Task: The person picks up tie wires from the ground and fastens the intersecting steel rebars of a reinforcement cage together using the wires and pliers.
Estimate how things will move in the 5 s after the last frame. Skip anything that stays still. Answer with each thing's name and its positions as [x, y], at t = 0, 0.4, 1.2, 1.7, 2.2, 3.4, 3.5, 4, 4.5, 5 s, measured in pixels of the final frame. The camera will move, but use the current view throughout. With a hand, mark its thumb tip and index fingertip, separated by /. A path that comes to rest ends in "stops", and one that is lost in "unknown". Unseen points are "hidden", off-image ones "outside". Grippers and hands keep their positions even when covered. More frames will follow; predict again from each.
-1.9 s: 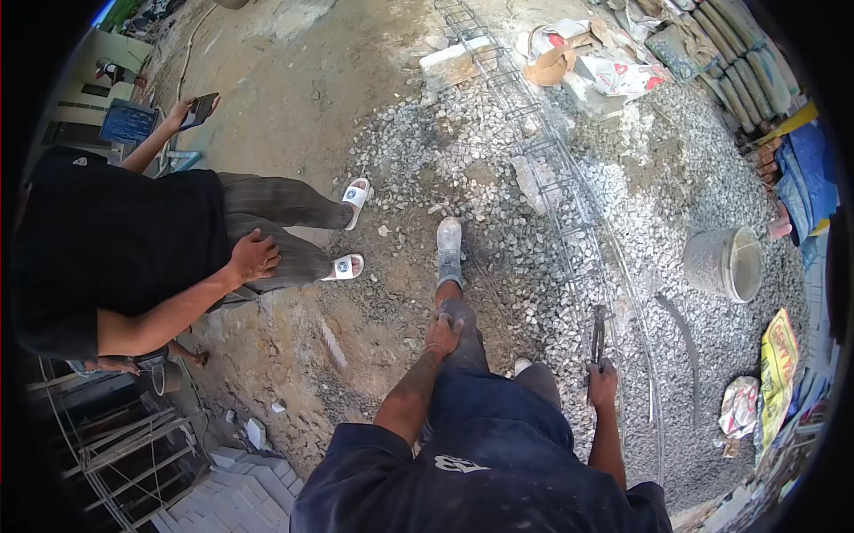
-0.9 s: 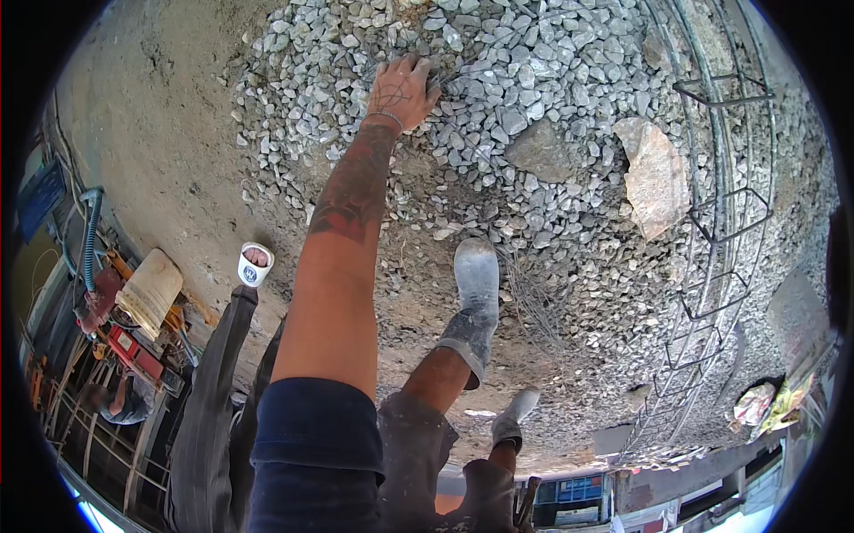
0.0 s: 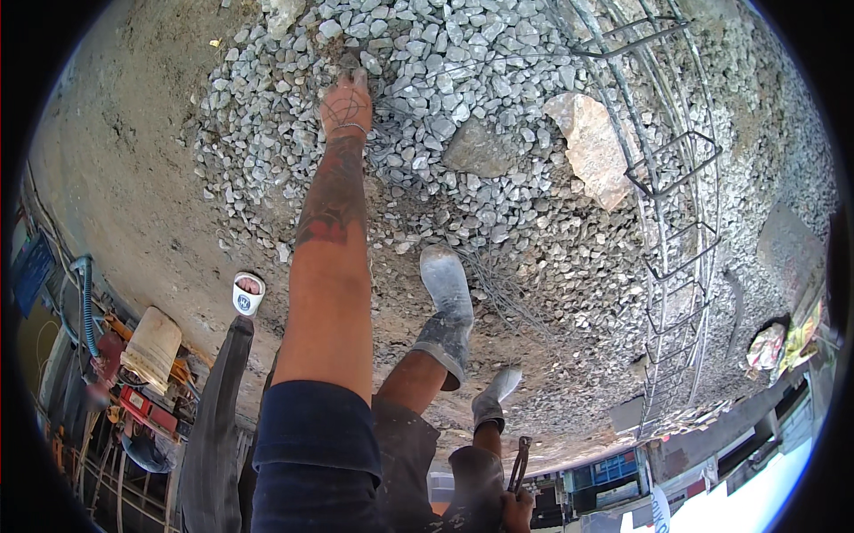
long steel pliers: [519, 469] [499, 460] outside outside [567, 522] [553, 490] [568, 480] [600, 460] [606, 465] [609, 469]
bundle of thin tie wires: [344, 67] [263, 182] outside outside [576, 525] [551, 497] [566, 487] [599, 466] [603, 472] [607, 478]
left hand: [358, 88]/[356, 73] [269, 178]/[259, 180] outside [589, 527]/[573, 527] [576, 524]/[569, 516] [614, 416]/[625, 410] [613, 425]/[627, 421] [604, 456]/[599, 449] [606, 461]/[596, 464] [606, 475]/[602, 473]
right hand: [507, 494]/[508, 494] [488, 484]/[489, 489] outside outside [575, 518]/[570, 517] [549, 493]/[546, 494] [564, 482]/[561, 483] [596, 464]/[594, 464] [602, 469]/[600, 468] [604, 472]/[603, 471]

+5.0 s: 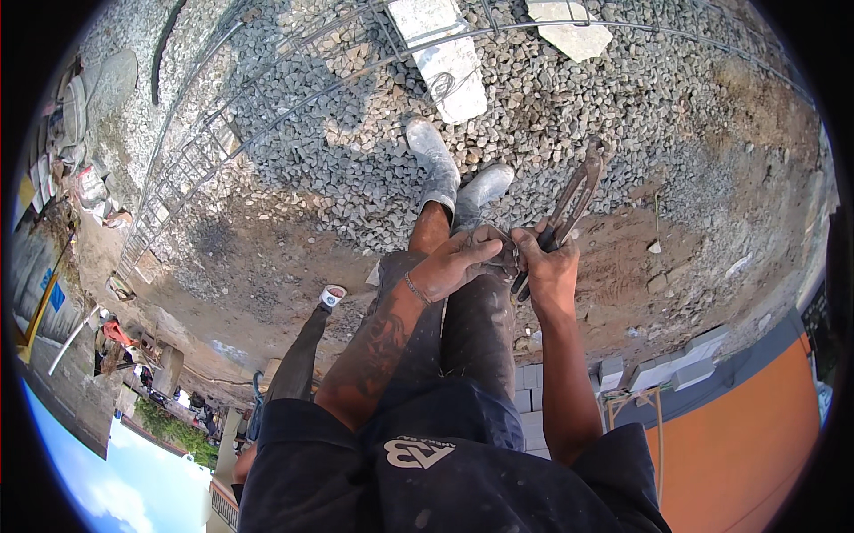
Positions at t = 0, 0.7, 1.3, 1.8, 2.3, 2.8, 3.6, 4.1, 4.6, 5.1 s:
long steel pliers: [571, 204] [559, 205] [563, 210] [604, 205] [595, 202] [612, 179] [743, 226] [769, 175] [767, 166] [774, 167]
bundle of thin tie wires: [496, 253] [493, 264] [499, 264] [537, 263] [527, 277] [548, 256] [705, 240] hidden hidden hidden
left hand: [495, 245]/[511, 243] [493, 230]/[516, 242] [501, 236]/[510, 268] [516, 266]/[499, 294] [525, 282]/[511, 310] [539, 272]/[529, 293] [689, 259]/[681, 250] [743, 144]/[730, 118] [717, 69]/[704, 45] [713, 57]/[699, 41]
right hand: [517, 234]/[535, 232] [516, 251]/[528, 245] [517, 254]/[532, 247] [567, 215]/[568, 215] [565, 221]/[568, 216] [584, 206]/[584, 205] [735, 227]/[732, 224] [761, 176]/[759, 176] [763, 174]/[761, 175] [769, 174]/[767, 174]

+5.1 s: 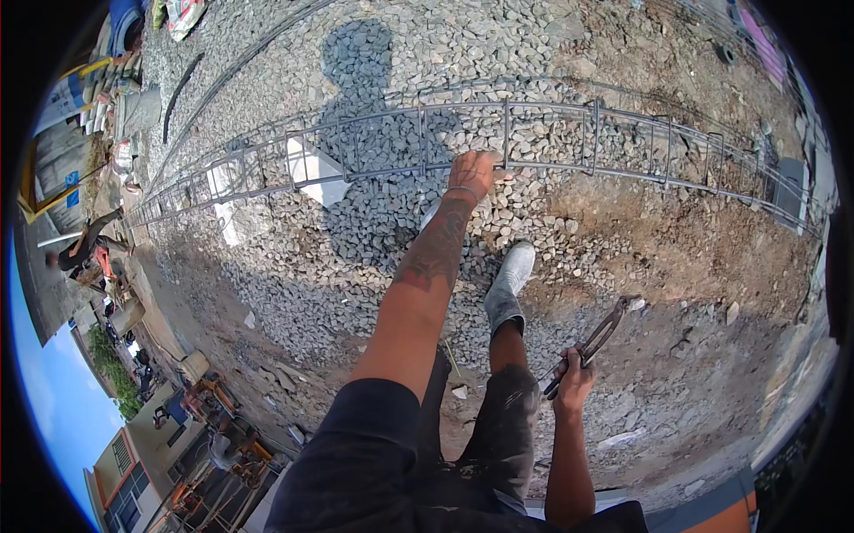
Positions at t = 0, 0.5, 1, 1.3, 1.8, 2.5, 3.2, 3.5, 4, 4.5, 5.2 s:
long steel pliers: [595, 340] [590, 355] [653, 389] [697, 371] [753, 335] [758, 314] [764, 276] [781, 236] [779, 235] [772, 241] [777, 251]
bundle of thin tie wires: hidden hidden [605, 406] [664, 384] [737, 350] [738, 340] [759, 263] [763, 238] [763, 229] [760, 232] [757, 242]
long steel rebar cage: [380, 144] [380, 144] [380, 144] [380, 144] [380, 144] [380, 144] [551, 139] [561, 151] [617, 145] [616, 150] [632, 158]
left hand: [507, 176]/[492, 158] [490, 172]/[470, 147] [669, 207]/[667, 172] [711, 216]/[711, 183] [705, 212]/[696, 190] [715, 204]/[708, 191] [706, 203]/[698, 192] [707, 203]/[698, 197] [708, 205]/[701, 195] [697, 211]/[693, 200] [709, 212]/[697, 202]
right hand: [572, 349]/[571, 349] [571, 367]/[571, 365] [639, 391]/[636, 390] [687, 372]/[684, 373] [748, 338]/[745, 339] [751, 320]/[747, 321] [756, 276]/[749, 280] [780, 228]/[773, 225] [780, 224]/[775, 218] [775, 232]/[770, 226] [782, 244]/[776, 238]

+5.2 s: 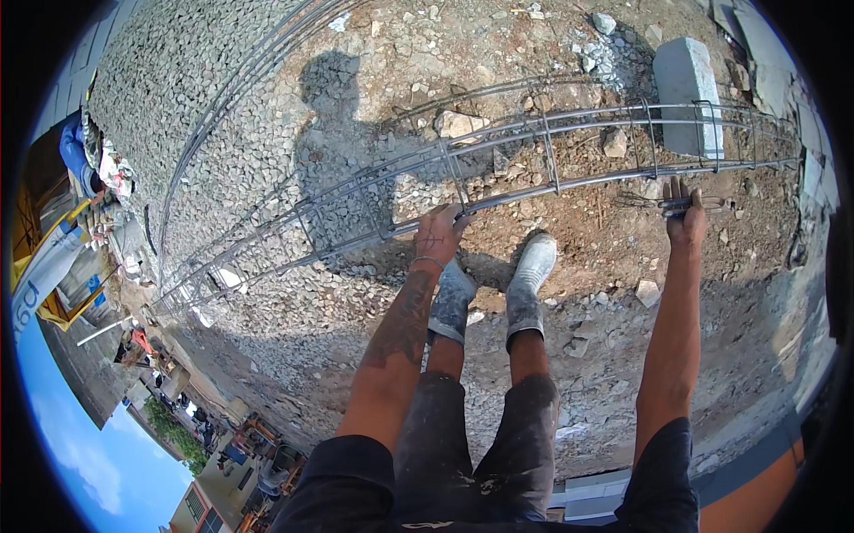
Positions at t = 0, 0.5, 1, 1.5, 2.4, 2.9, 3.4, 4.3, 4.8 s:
long steel pliers: [691, 205] [624, 264] [604, 190] [609, 208] [599, 222] stops
bundle of thin tie wires: [647, 203] [582, 301] [563, 227] [571, 244] [573, 273] [569, 260] [556, 217] [555, 251] [549, 263]
left hand: [474, 219]/[459, 213] [481, 216]/[468, 205] [500, 212]/[477, 186] [548, 200]/[544, 183] [547, 195]/[538, 182] [548, 197]/[539, 177] [539, 188]/[539, 178] [547, 192]/[538, 175] [551, 257]/[546, 253]
right hand: [697, 192]/[687, 184] [608, 259]/[599, 262] [599, 178]/[588, 176] [594, 206]/[586, 206] [584, 260]/[582, 254] [579, 239]/[576, 239] [558, 202]/[555, 204] [561, 232]/[561, 230] [541, 272]/[538, 268]

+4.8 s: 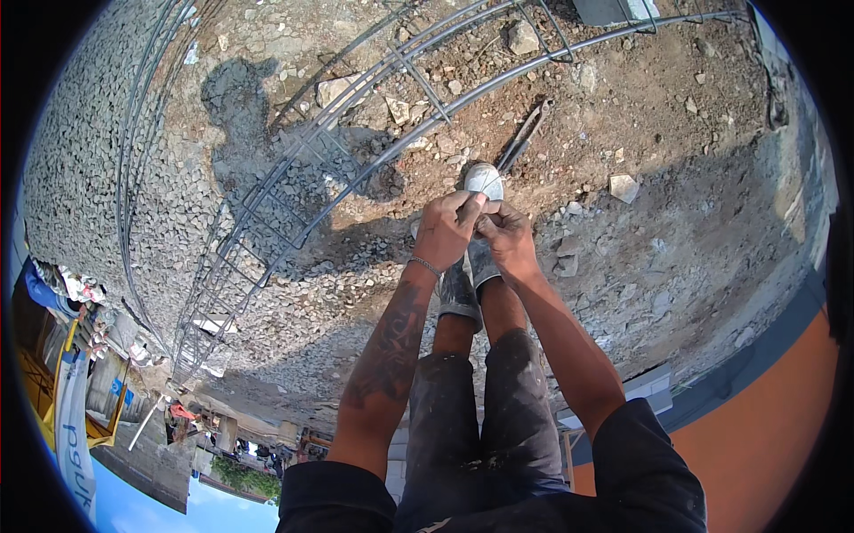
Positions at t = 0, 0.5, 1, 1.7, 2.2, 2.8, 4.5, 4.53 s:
long steel pliers: [523, 136] [547, 127] [557, 151] [457, 510] [431, 523] [408, 515] [396, 514] [389, 514]
bundle of thin tie wires: [480, 203] [401, 286] [384, 326] outside outside outside outside outside
left hand: [477, 197]/[472, 193] [422, 261]/[424, 261] [414, 298]/[415, 295] outside outside outside outside outside
right hand: [474, 216]/[471, 212] [519, 139]/[540, 138] [553, 164]/[563, 172] outside outside outside outside outside

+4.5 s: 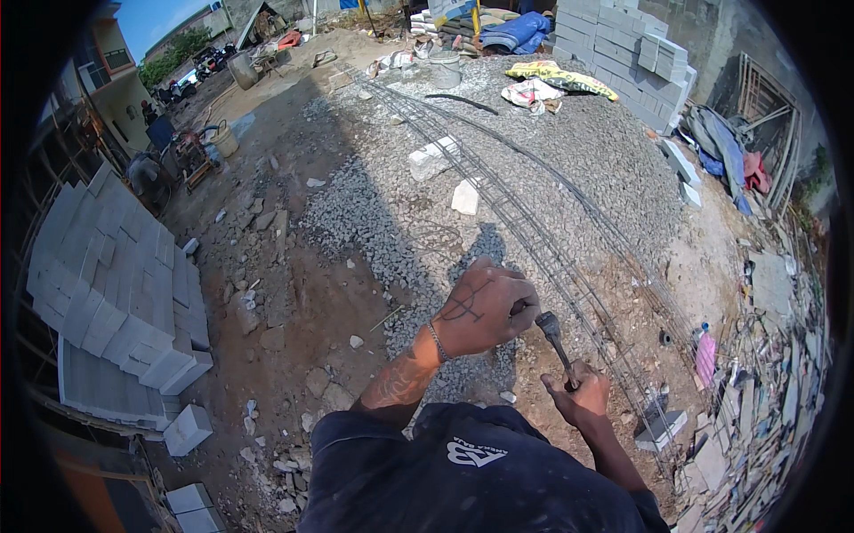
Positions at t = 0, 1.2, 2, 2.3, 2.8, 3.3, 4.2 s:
long steel pliers: [560, 352] [532, 344] [592, 349] [606, 318] [589, 306] [604, 334] [548, 385]
bundle of thin tie wires: [451, 248] [482, 292] [483, 298] [504, 314] [519, 331] [531, 349] [526, 325]
left hand: [532, 310]/[527, 307] [512, 297]/[510, 303] [521, 307]/[520, 305] [532, 321]/[531, 317] [529, 332]/[526, 328] [543, 329]/[545, 333] [541, 328]/[541, 330]
right hand: [549, 380]/[571, 383] [515, 373]/[527, 378] [555, 377]/[554, 378] [559, 357]/[577, 367] [542, 329]/[551, 335] [573, 367]/[585, 350] [549, 413]/[548, 404]

